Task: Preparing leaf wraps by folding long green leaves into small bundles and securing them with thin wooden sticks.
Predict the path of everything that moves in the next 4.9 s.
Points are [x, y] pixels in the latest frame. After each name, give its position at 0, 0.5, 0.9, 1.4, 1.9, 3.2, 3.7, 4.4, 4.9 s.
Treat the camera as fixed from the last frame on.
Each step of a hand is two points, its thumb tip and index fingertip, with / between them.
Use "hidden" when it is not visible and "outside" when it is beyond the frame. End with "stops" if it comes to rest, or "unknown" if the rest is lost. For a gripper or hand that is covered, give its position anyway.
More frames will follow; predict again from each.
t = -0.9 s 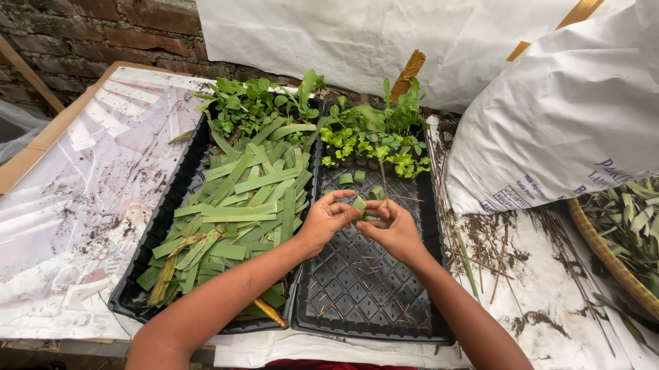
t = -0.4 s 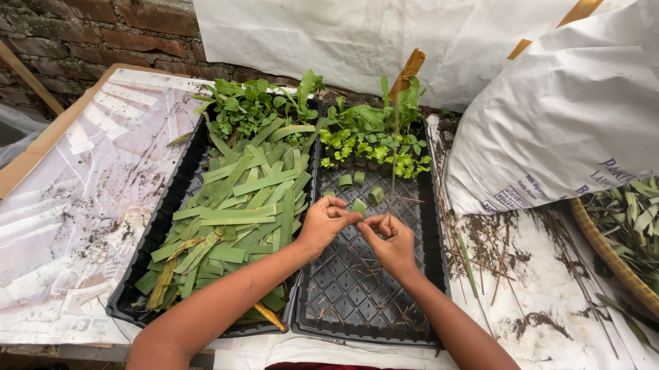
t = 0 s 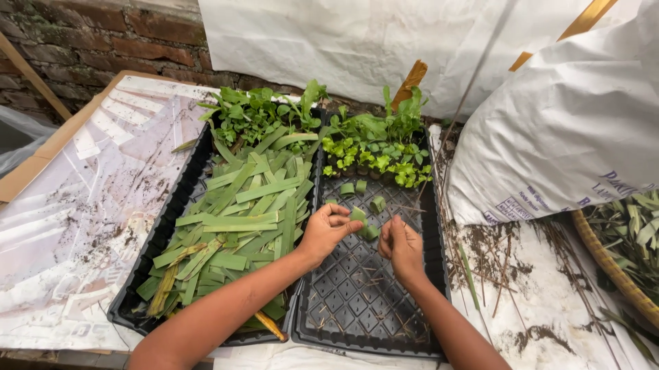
rolled green leaf wrap: [357, 215] [358, 214] [359, 216] [360, 217] [361, 219] [373, 230] stops
long thin wooden stick: [456, 113] [400, 158] [409, 171] [424, 118] [394, 120] [413, 175] [414, 130] [416, 132] [406, 164]
left hand: [364, 222]/[351, 214] [362, 222]/[351, 213] [364, 226]/[354, 216] [365, 226]/[354, 217] [363, 228]/[348, 207] [370, 237]/[364, 217] [364, 245]/[377, 240] stops
right hand: [400, 216]/[386, 239] [382, 226]/[391, 236] [382, 225]/[397, 237] [410, 215]/[403, 233] [370, 233]/[393, 241] [380, 227]/[403, 241] [380, 227]/[401, 235] stops

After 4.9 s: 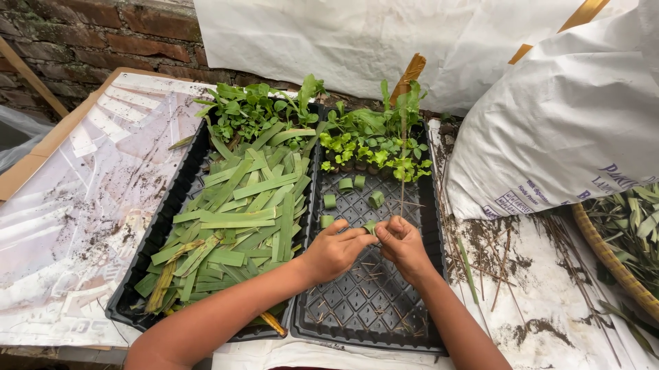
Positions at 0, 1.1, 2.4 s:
long thin wooden stick: [404, 159] [410, 114] [423, 111]
left hand: [360, 237]/[375, 237] [357, 225]/[350, 205] [368, 243]/[364, 210]
right hand: [378, 225]/[399, 232] [367, 231]/[392, 245] [372, 225]/[400, 249]

